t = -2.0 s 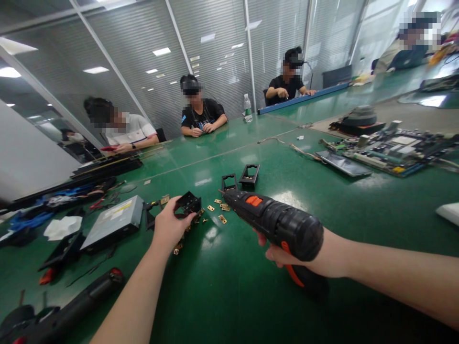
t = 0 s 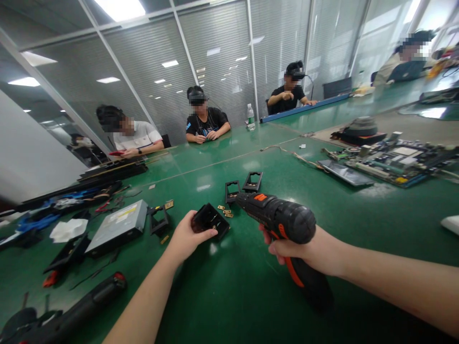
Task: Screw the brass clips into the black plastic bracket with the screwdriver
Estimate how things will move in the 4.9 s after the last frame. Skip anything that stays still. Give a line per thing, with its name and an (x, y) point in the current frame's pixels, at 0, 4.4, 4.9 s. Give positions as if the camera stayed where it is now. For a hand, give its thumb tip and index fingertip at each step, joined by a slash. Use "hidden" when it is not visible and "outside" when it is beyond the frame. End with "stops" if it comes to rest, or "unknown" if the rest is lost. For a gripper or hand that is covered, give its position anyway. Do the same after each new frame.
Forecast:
right hand: (272, 254)/(263, 237) (268, 257)/(261, 238) (268, 263)/(265, 247)

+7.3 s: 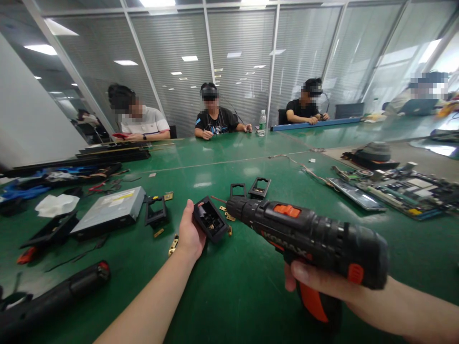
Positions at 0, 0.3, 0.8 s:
black and orange cordless screwdriver: (310, 243) (324, 236) (321, 225)
right hand: (291, 273)/(285, 275) (302, 282)/(282, 245) (317, 271)/(280, 235)

